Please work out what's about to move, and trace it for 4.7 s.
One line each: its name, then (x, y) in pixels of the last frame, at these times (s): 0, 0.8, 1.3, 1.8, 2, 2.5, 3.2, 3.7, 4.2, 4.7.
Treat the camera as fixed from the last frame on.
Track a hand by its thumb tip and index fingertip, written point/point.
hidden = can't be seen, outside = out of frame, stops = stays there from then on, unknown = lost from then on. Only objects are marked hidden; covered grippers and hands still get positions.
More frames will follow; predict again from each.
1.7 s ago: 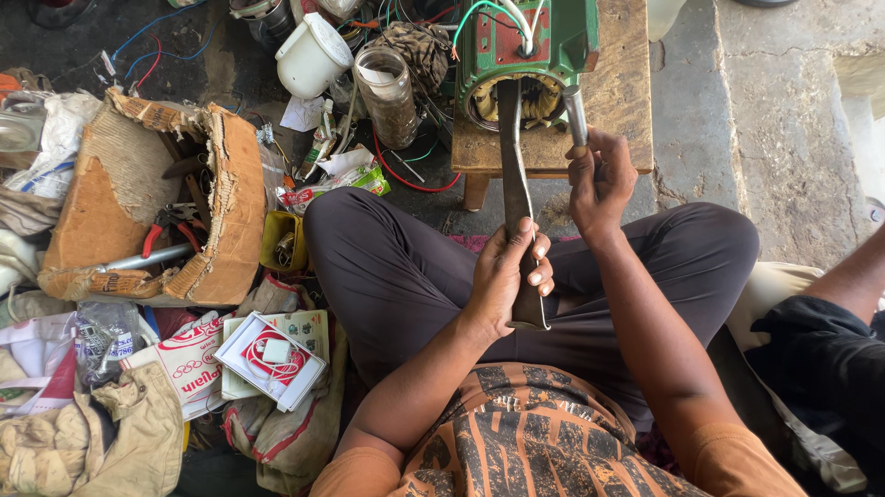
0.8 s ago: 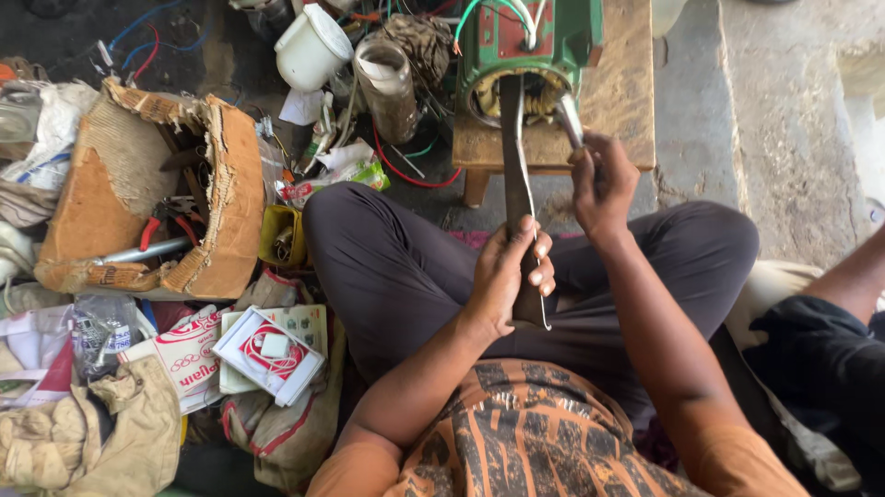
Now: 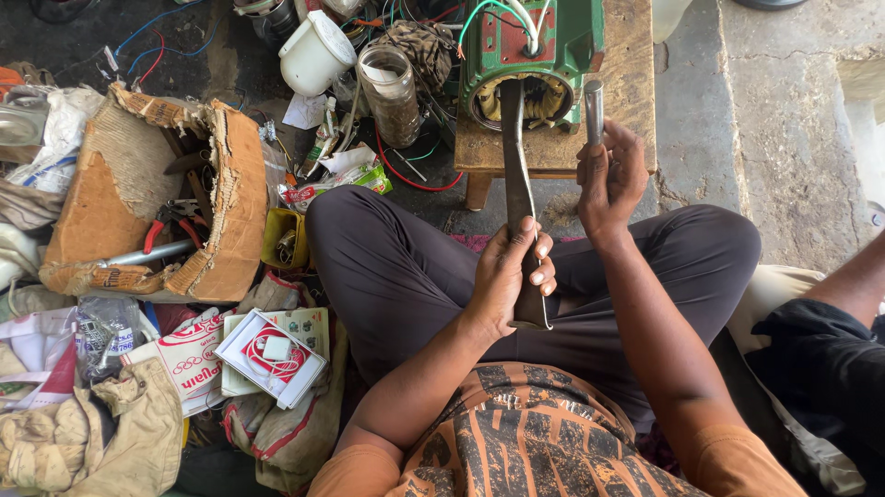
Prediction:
short shiny steel rod: (595, 120) (584, 124) (590, 119) (590, 119) (590, 119) (591, 117) (574, 123) (561, 139) (537, 147) (540, 148)
right hand: (597, 146)/(605, 123) (586, 149)/(594, 120) (592, 146)/(601, 115) (591, 146)/(603, 115) (591, 145)/(602, 114) (593, 145)/(602, 115) (565, 150)/(570, 142) (573, 158)/(573, 132) (553, 168)/(551, 139) (554, 170)/(553, 140)

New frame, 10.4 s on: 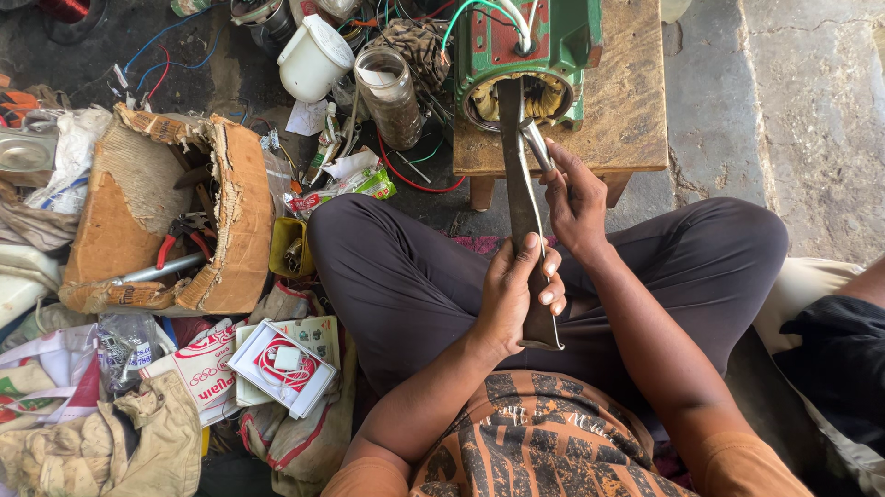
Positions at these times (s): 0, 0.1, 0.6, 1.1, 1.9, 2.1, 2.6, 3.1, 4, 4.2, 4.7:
short shiny steel rod: (539, 149) (539, 149) (558, 146) (591, 131) stops
right hand: (549, 171)/(550, 140) (550, 171)/(550, 140) (565, 165)/(568, 139) (594, 154)/(602, 132) (596, 154)/(606, 124) stops

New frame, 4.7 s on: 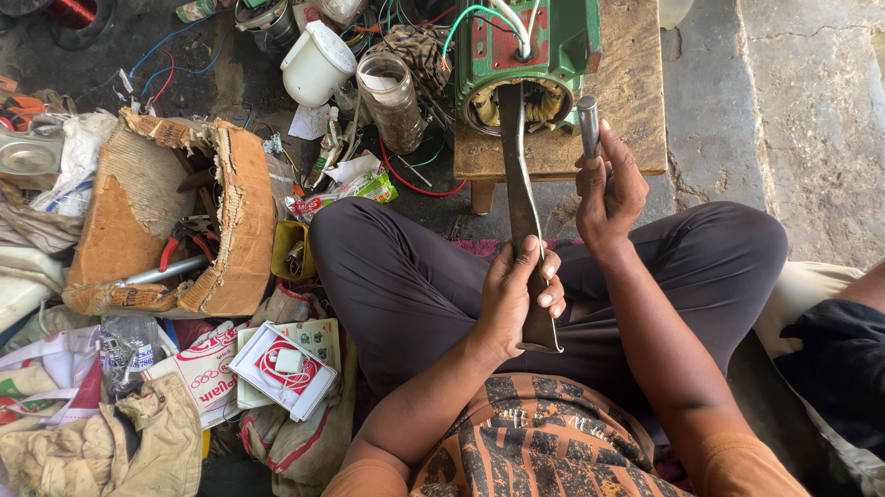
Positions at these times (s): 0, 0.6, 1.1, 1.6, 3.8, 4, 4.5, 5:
short shiny steel rod: (589, 133) (588, 133) (558, 145) (551, 146) (580, 135) (579, 135) (577, 132) (553, 140)
right hand: (595, 159)/(604, 126) (594, 159)/(605, 126) (568, 166)/(568, 137) (565, 164)/(565, 136) (586, 157)/(595, 126) (586, 156)/(595, 126) (584, 154)/(594, 122) (567, 157)/(565, 127)

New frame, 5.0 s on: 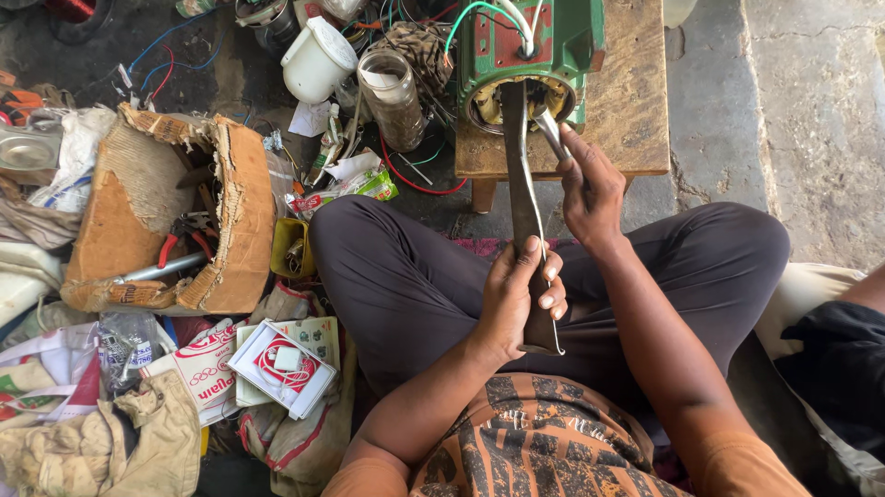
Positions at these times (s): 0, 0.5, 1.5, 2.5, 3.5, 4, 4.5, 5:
right hand: (569, 156)/(567, 126) (577, 153)/(582, 122) (579, 152)/(586, 120) (572, 153)/(571, 121) (561, 164)/(555, 133) stops

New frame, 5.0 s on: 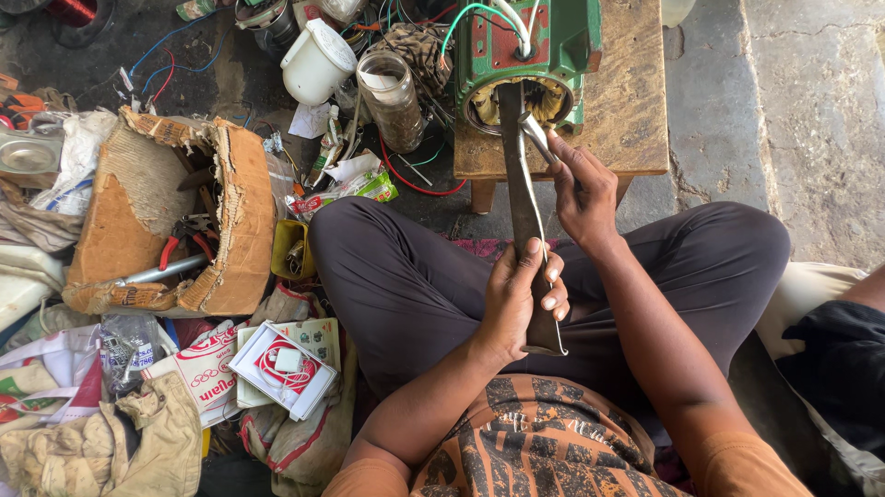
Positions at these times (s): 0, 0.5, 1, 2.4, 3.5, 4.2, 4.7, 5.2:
short shiny steel rod: (539, 139) (540, 139) (550, 143) (566, 137) (572, 135) (558, 142) (582, 132) (582, 133)
right hand: (555, 162)/(552, 132) (554, 162)/(553, 132) (564, 159)/(562, 132) (575, 154)/(579, 126) (582, 154)/(586, 126) (568, 161)/(570, 132) (590, 154)/(595, 123) (589, 155)/(595, 126)

